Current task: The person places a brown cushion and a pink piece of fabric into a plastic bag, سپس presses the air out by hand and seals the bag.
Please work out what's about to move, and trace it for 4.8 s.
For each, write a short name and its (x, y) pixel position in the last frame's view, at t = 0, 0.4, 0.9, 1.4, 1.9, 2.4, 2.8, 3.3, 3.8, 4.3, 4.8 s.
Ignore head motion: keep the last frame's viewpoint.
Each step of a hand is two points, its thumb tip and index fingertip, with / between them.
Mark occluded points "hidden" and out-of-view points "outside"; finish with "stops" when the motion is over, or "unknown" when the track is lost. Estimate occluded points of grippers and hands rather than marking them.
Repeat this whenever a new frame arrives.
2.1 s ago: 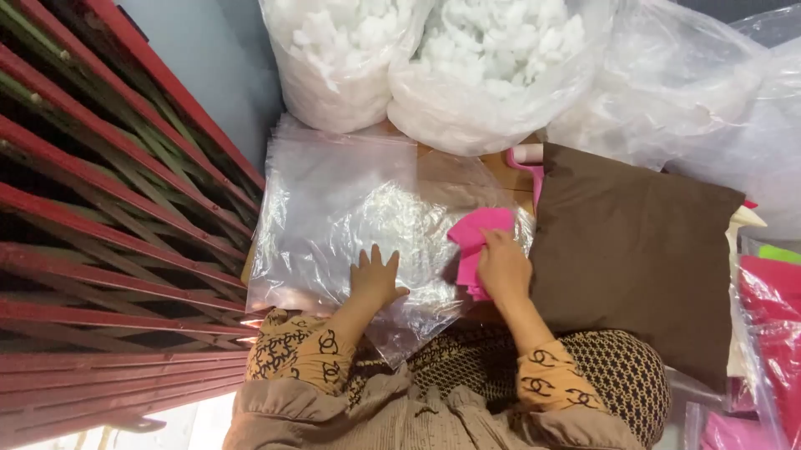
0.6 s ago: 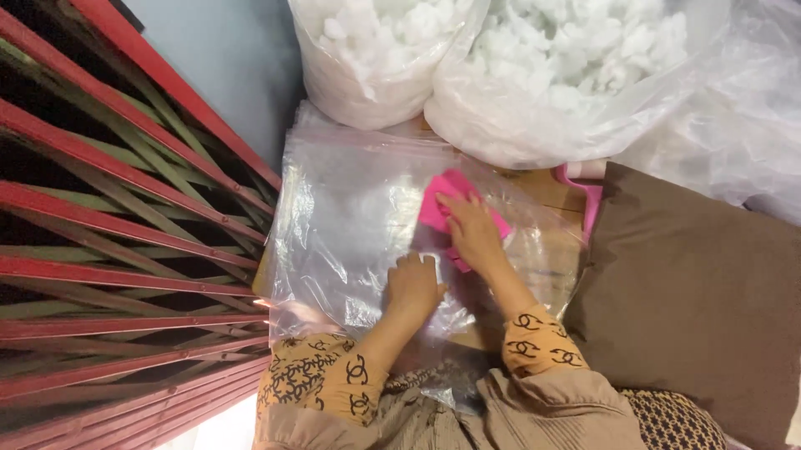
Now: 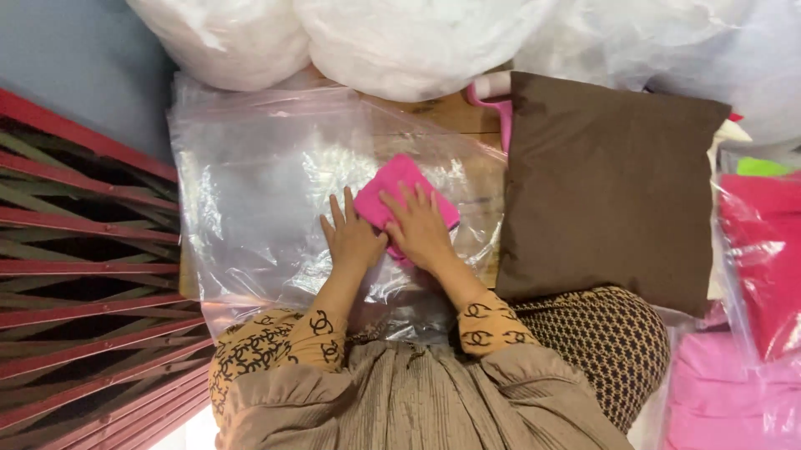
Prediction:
pink cloth: (404, 204) (428, 204) (395, 194) (369, 164) (451, 202) (447, 274) (455, 272) (465, 308) (585, 291) (516, 223) (361, 220)
clear plastic bag: (376, 219) (375, 242) (381, 242) (376, 233) (367, 231) (400, 242) (419, 233) (452, 230) (431, 162) (367, 193) (359, 199)
left hand: (387, 232)/(362, 200) (389, 242)/(357, 219) (385, 242)/(355, 213) (386, 240)/(349, 212) (381, 239)/(346, 211) (422, 182)/(411, 163) (457, 173)/(454, 161) (469, 185)/(455, 164) (312, 103)/(323, 113) (308, 212)/(243, 203) (319, 237)/(291, 204)
right hand: (386, 223)/(379, 192) (414, 210)/(410, 188) (381, 198)/(372, 177) (355, 173)/(345, 150) (443, 197)/(441, 178) (457, 263)/(446, 251) (451, 266)/(438, 273) (481, 300)/(463, 303) (562, 298)/(568, 319) (518, 204)/(520, 186) (344, 245)/(326, 224)

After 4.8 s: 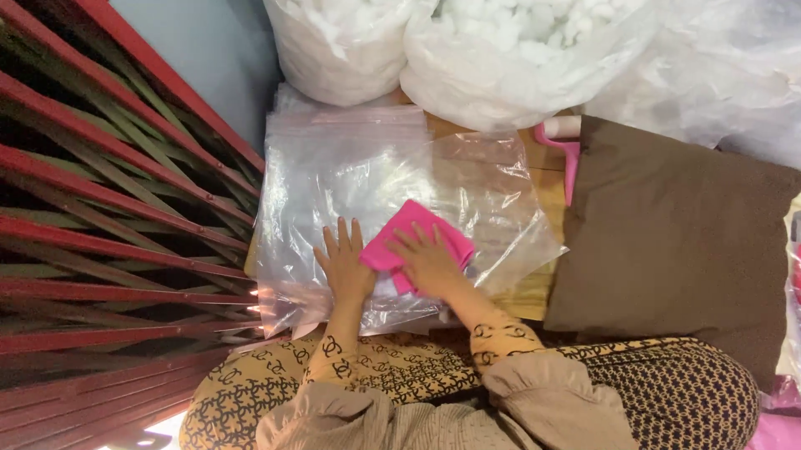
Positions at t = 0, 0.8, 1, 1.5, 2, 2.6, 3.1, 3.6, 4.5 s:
pink cloth: (418, 245) (520, 234) (430, 276) (436, 250) (446, 231) (392, 216) (471, 209) (502, 233) (459, 245)
clear plastic bag: (419, 225) (400, 224) (409, 220) (414, 224) (412, 241) (423, 232) (412, 228) (424, 237) (422, 246)
left hand: (375, 255)/(355, 220) (365, 231)/(340, 210) (389, 255)/(365, 234) (389, 259)/(364, 238) (389, 255)/(361, 233) (364, 221)/(337, 200) (369, 190)/(349, 174) (380, 199)/(372, 181) (412, 264)/(381, 224)
right hand: (398, 266)/(384, 244) (503, 240)/(513, 219) (415, 297)/(406, 268) (415, 265)/(414, 241) (426, 238)/(427, 217) (380, 241)/(364, 216) (457, 225)/(450, 198) (506, 235)/(510, 218) (450, 266)/(438, 240)

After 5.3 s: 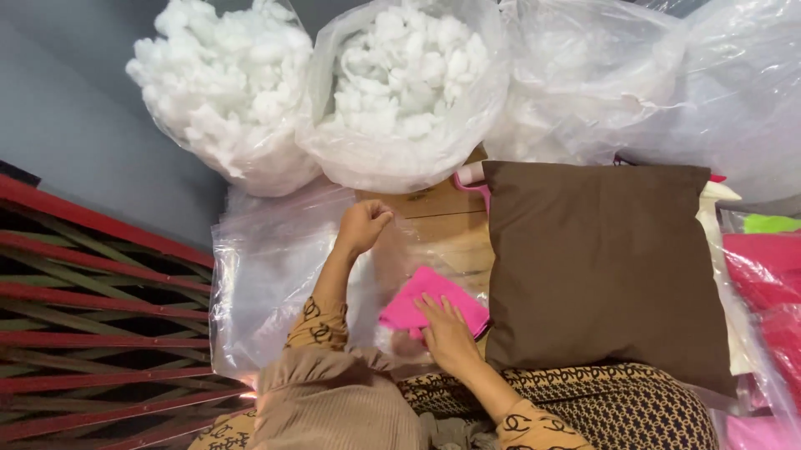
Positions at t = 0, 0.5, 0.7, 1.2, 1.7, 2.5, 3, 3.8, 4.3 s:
pink cloth: (432, 306) (453, 278) (404, 289) (409, 288) (428, 253) (416, 275) (436, 279) (398, 246) (413, 254)
clear plastic bag: (400, 294) (397, 243) (358, 282) (350, 312) (352, 285) (354, 294) stops
left hand: (392, 215)/(392, 214) (195, 130)/(202, 136) (173, 201)/(179, 207) (317, 297)/(305, 283) (345, 280)/(328, 265) (380, 327)/(349, 300) (384, 348)/(360, 313) (362, 343)/(337, 296) (360, 337)/(338, 290)
right hand: (425, 330)/(414, 301) (446, 310)/(444, 267) (401, 312)/(383, 281) (391, 298)/(392, 279) (418, 264)/(417, 240) (412, 297)/(405, 269) (434, 299)/(432, 274) (386, 262)/(390, 238) (405, 273)/(406, 248)

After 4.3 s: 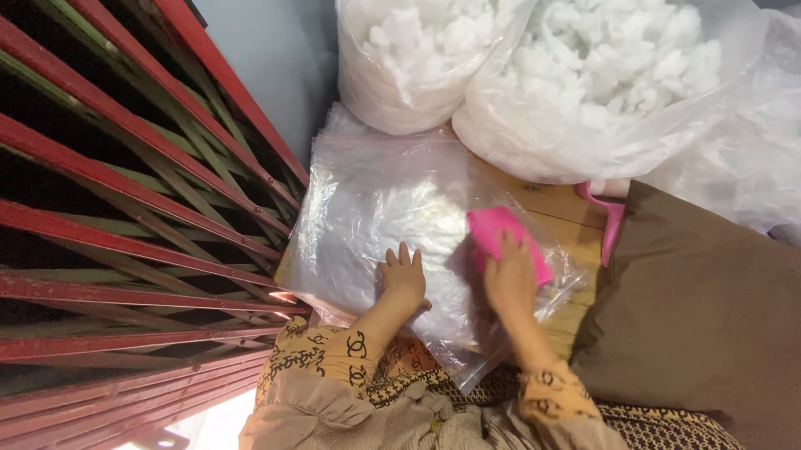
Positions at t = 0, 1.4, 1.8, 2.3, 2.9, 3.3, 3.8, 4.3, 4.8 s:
pink cloth: (507, 245) (498, 364) (591, 335) (506, 263) (464, 194) (441, 177) (545, 256) (549, 273) (562, 257)
clear plastic bag: (438, 262) (454, 263) (452, 276) (459, 274) (459, 261) (456, 262) (456, 279) (467, 283) (471, 275)
left hand: (428, 308)/(416, 253) (433, 287)/(405, 257) (512, 379)/(494, 320) (461, 313)/(423, 279) (429, 278)/(387, 255) (431, 275)/(385, 249) (433, 275)/(385, 249) (458, 205)/(469, 179) (442, 190)/(442, 194)
right hand: (493, 261)/(501, 236) (498, 387)/(491, 350) (603, 344)/(615, 309) (483, 265)/(480, 244) (444, 198)/(442, 179) (423, 179)/(421, 159) (530, 266)/(517, 241) (551, 256)/(569, 238) (567, 248)/(573, 240)

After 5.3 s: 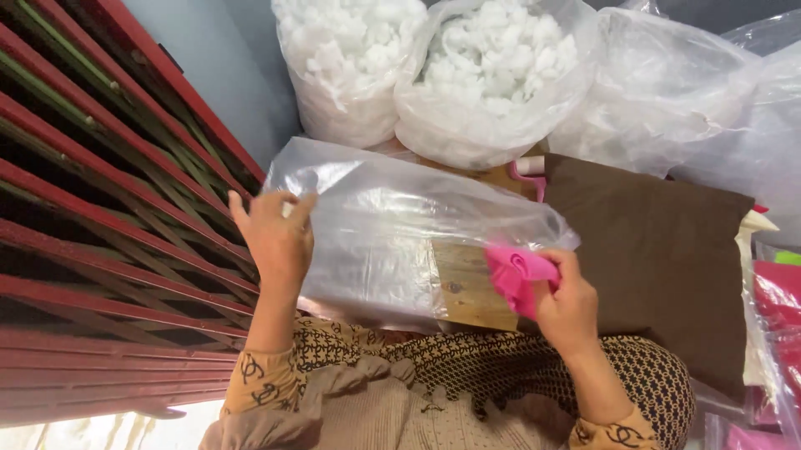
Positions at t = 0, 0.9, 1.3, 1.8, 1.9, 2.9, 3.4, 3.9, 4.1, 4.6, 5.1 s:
pink cloth: (521, 278) (399, 273) (453, 221) (490, 211) (422, 272) (439, 255) (426, 223) (480, 193) (444, 217) (444, 220) (479, 265)
clear plastic bag: (419, 225) (403, 235) (401, 243) (396, 245) (403, 236) (416, 245) (418, 250) (398, 257) (401, 259) (400, 260) (416, 223)
left hand: (299, 208)/(314, 200) (363, 256)/(348, 237) (366, 254)/(348, 240) (367, 251)/(349, 237) (368, 251)/(350, 237) (414, 277)/(392, 258) (398, 236)/(376, 229) (394, 235)/(372, 221) (385, 225)/(365, 218) (332, 216)/(332, 216) (416, 166)/(392, 126)
right hand: (536, 270)/(540, 257) (381, 283)/(375, 259) (437, 225)/(442, 208) (470, 223)/(475, 206) (410, 291)/(400, 269) (418, 267)/(422, 248) (407, 234)/(409, 219) (467, 190)/(474, 194) (436, 216)/(437, 207) (440, 218)/(442, 210) (476, 254)/(480, 251)

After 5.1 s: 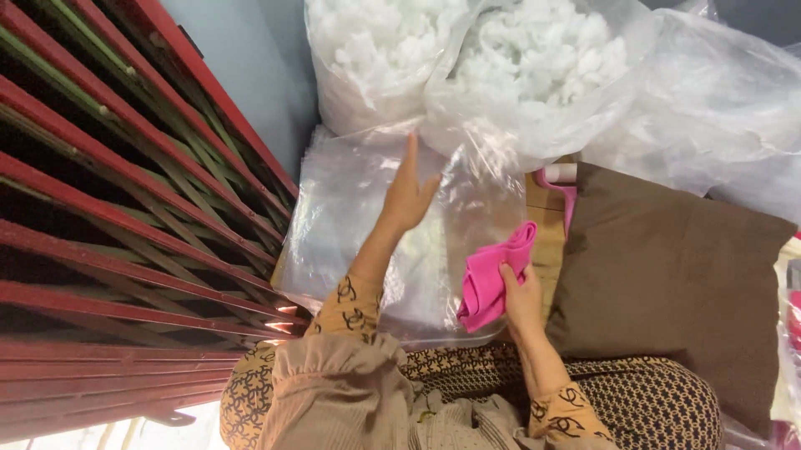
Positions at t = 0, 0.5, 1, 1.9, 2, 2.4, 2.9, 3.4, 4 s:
pink cloth: (494, 278) (455, 268) (461, 260) (399, 191) (391, 225) (380, 171) (517, 251) (496, 277) (482, 204)
clear plastic bag: (432, 231) (418, 261) (418, 259) (406, 243) (407, 243) (405, 227) (412, 259) (420, 275) (403, 263)
left hand: (437, 173)/(413, 129) (430, 308)/(399, 276) (434, 286)/(403, 257) (441, 284)/(421, 260) (444, 290)/(426, 279) (443, 296)/(430, 261) (432, 289)/(406, 262) (414, 291)/(390, 264) (403, 280)/(383, 226)
right hand: (492, 265)/(496, 262) (430, 293)/(422, 268) (436, 266)/(431, 254) (380, 196)/(376, 183) (377, 244)/(359, 239) (362, 183)/(352, 170) (495, 238)/(501, 220) (484, 272)/(481, 252) (455, 202)/(458, 184)

